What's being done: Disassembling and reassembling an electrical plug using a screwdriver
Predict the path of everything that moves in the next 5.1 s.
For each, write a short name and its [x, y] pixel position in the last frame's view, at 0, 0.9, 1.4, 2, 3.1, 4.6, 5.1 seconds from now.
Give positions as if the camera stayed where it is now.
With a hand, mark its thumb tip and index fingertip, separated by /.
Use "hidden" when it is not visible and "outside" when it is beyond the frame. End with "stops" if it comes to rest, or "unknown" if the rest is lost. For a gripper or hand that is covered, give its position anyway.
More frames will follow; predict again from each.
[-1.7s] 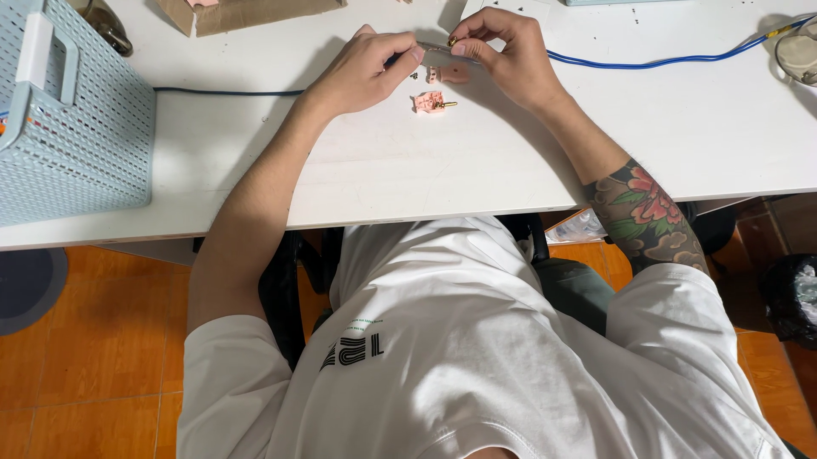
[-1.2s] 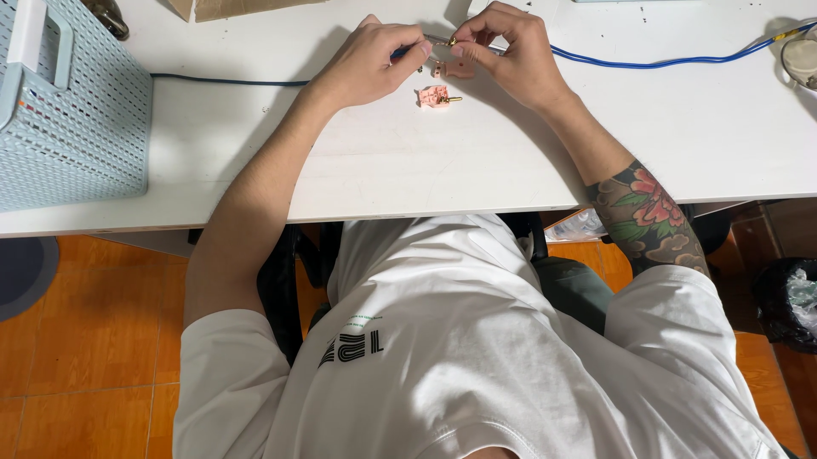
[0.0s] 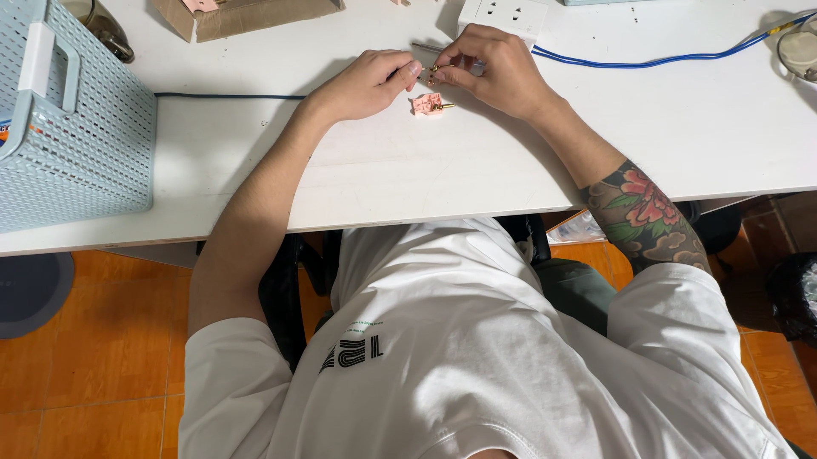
clear-handled screwdriver: [430, 48] [430, 48] [430, 48] [430, 48] [430, 48] [430, 48] [455, 53]
brass plug pin: [433, 74] [432, 97] [431, 82] [432, 98] [438, 98] stops
left hand: [417, 64]/[402, 90] [411, 111]/[415, 87] [403, 87]/[420, 76] [417, 110]/[427, 90] [417, 113]/[410, 107] [423, 113]/[436, 96] [420, 111]/[433, 97]
right hand: [436, 74]/[438, 68] [438, 98]/[438, 94] [434, 92]/[434, 88] [432, 99]/[434, 99] [444, 100]/[441, 95] [442, 100]/[438, 95] [477, 62]/[482, 55]

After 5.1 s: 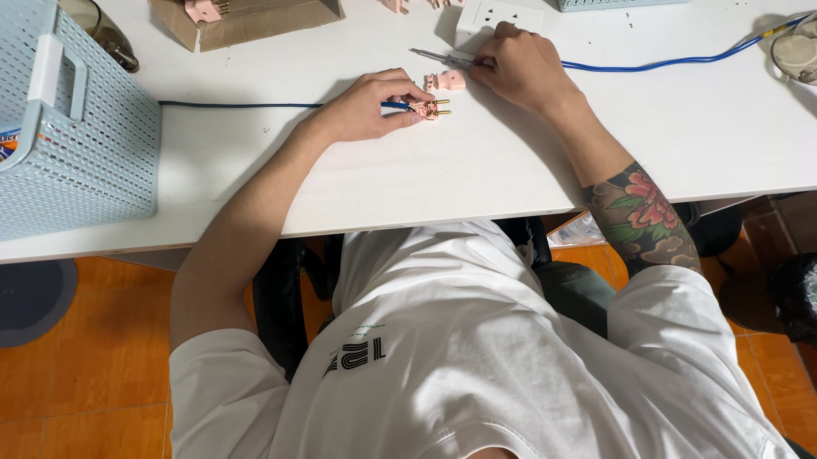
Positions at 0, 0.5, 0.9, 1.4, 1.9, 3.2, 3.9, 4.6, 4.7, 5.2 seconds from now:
clear-handled screwdriver: [454, 60] [451, 53] [447, 46] [446, 50] [445, 54] [439, 58] [440, 57] [438, 57] [436, 54] [441, 74]

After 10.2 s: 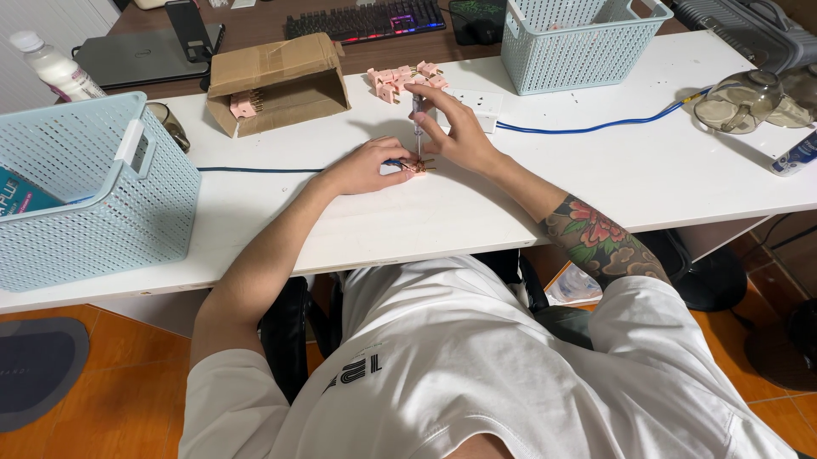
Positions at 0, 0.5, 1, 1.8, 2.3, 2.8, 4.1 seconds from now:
clear-handled screwdriver: [417, 122] [420, 121] [495, 109] [462, 107] [446, 134] [434, 132] [424, 131]
left hand: [411, 174]/[417, 166] [412, 174]/[418, 166] [413, 175]/[421, 166] [412, 160]/[420, 142] [405, 177]/[404, 174] stops
right hand: [417, 117]/[407, 89] [415, 119]/[411, 92] [495, 99]/[508, 84] [470, 100]/[488, 104] [451, 138]/[452, 132] [443, 132]/[442, 119] [424, 171]/[430, 168]

